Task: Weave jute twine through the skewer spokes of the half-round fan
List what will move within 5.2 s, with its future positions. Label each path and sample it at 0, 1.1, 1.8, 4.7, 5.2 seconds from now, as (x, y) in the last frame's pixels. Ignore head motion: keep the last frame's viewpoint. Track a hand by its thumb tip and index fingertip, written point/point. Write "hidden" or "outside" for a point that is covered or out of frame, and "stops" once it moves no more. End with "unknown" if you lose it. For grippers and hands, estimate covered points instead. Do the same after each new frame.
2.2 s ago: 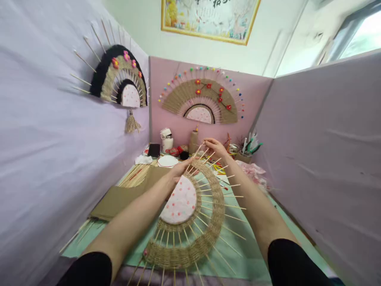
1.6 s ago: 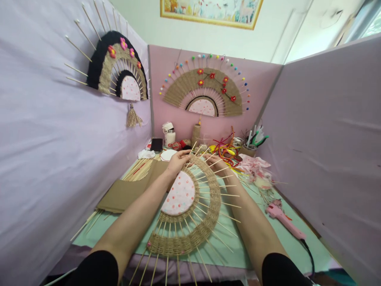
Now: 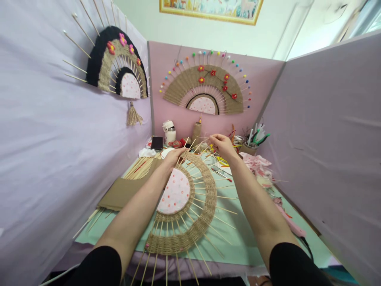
strand of jute twine: (207, 141) hidden (214, 156) (223, 162) (214, 170)
left hand: (187, 148)/(188, 149) (185, 152)/(191, 150) (185, 161)/(188, 153) unknown

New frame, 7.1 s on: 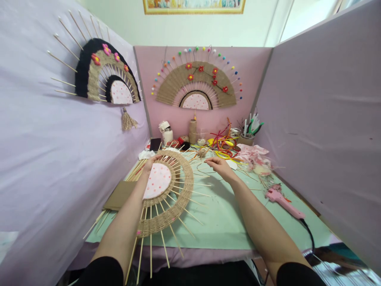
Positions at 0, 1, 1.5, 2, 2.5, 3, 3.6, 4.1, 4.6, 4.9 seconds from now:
half-round woven jute fan with skewer spokes: (167, 191) (184, 183) (188, 189) (184, 182) (184, 181) (183, 173) stops
strand of jute twine: (204, 161) (206, 165) (208, 167) (215, 157) (219, 155) (215, 155) (212, 160) (219, 155) (223, 153) (223, 153)
left hand: (162, 157)/(170, 154) (166, 155)/(174, 152) (175, 160)/(179, 159) (170, 157)/(174, 155) (169, 156)/(174, 156) (166, 155)/(170, 153) (163, 154)/(168, 153) stops
right hand: (207, 162)/(204, 162) (204, 168)/(201, 167) (208, 172)/(205, 172) (216, 159)/(213, 159) (221, 153)/(219, 158) (221, 151)/(213, 156) (221, 153)/(211, 160) (220, 152)/(216, 158) (227, 151)/(221, 155) (228, 151)/(221, 155)

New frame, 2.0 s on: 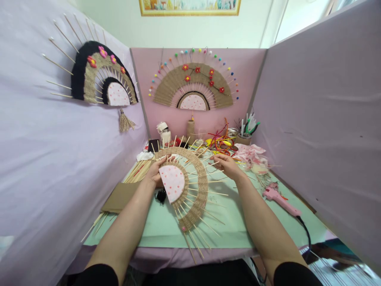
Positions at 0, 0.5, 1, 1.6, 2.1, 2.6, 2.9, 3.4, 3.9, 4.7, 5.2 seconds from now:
half-round woven jute fan with skewer spokes: (183, 183) (183, 182) (182, 174) (181, 172) (181, 174) (181, 174) (181, 173) (176, 166) (176, 164) (174, 163) (173, 162)
strand of jute twine: (213, 157) (216, 155) (213, 155) (210, 160) (217, 155) (220, 153) (220, 153) (219, 154) (210, 164) (218, 157) (219, 157)
left hand: (168, 158)/(172, 156) (167, 157)/(172, 156) (164, 156)/(168, 154) (161, 155)/(166, 154) (162, 155)/(165, 154) (162, 155)/(167, 154) (161, 155)/(165, 153) (155, 154)/(160, 152) (154, 154)/(158, 152) stops
right hand: (214, 159)/(211, 159) (218, 153)/(217, 158) (218, 151)/(210, 156) (218, 153)/(209, 160) (218, 152)/(214, 158) (224, 151)/(219, 155) (225, 151)/(219, 155) (222, 150)/(214, 157) (220, 153)/(206, 164) (225, 151)/(217, 160) (229, 150)/(221, 158)

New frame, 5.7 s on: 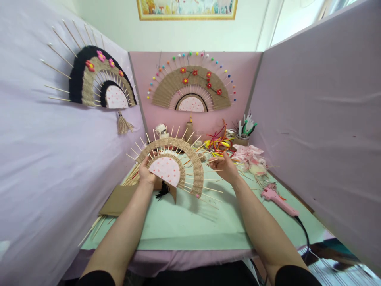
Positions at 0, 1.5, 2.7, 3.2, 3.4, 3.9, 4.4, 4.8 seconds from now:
half-round woven jute fan with skewer spokes: hidden (177, 168) (165, 155) (166, 155) (166, 156) (167, 156) (169, 151) (175, 151)
strand of jute twine: (210, 164) (203, 179) (207, 166) (210, 160) (211, 158) (218, 156) (217, 160) (214, 165)
right hand: (223, 150)/(210, 161) (203, 179)/(190, 173) (211, 160)/(204, 162) (214, 162)/(209, 160) (216, 160)/(212, 158) (218, 155)/(216, 157) (219, 160)/(216, 160) (214, 166)/(211, 168)

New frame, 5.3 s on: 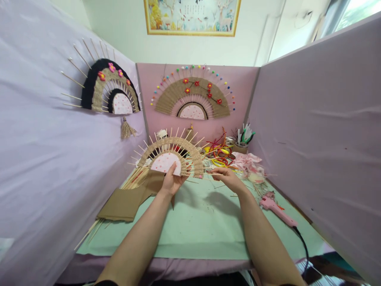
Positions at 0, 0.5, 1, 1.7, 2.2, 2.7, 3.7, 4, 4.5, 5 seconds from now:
half-round woven jute fan with skewer spokes: (170, 156) (167, 156) (168, 156) (170, 157) (170, 157) (169, 157) (168, 158) (170, 158) (173, 158) (176, 161)
strand of jute twine: (210, 172) (220, 164) (219, 167) (201, 179) (202, 178) (207, 174) (203, 182) (201, 181) (209, 175) (208, 178)
left hand: (176, 163)/(182, 161) (173, 163)/(177, 160) (174, 163)/(177, 160) (176, 164)/(180, 161) (181, 168)/(182, 162) (180, 167)/(181, 162) (180, 167)/(180, 161) (181, 167)/(182, 163) (183, 170)/(184, 166) (185, 171)/(186, 168)
right hand: (212, 174)/(209, 174) (223, 164)/(220, 167) (222, 167)/(219, 170) (204, 179)/(200, 183) (205, 177)/(202, 181) (212, 176)/(208, 177) (207, 180)/(204, 184) (203, 181)/(200, 185) (210, 172)/(210, 176) (210, 171)/(209, 171)

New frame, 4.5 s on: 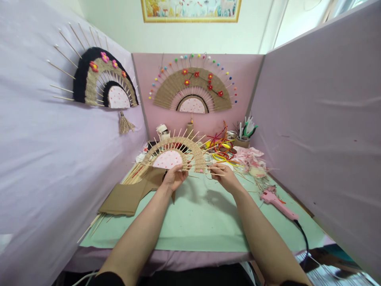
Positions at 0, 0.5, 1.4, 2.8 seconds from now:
half-round woven jute fan with skewer spokes: (172, 153) (175, 156) (178, 164) (178, 165)
strand of jute twine: (209, 170) (208, 173) (208, 174) (218, 171)
left hand: (183, 165)/(184, 161) (185, 166)/(186, 163) (196, 170)/(201, 168) (195, 170)/(201, 169)
right hand: (210, 167)/(210, 171) (211, 165)/(209, 166) (205, 171)/(203, 174) (226, 170)/(228, 174)

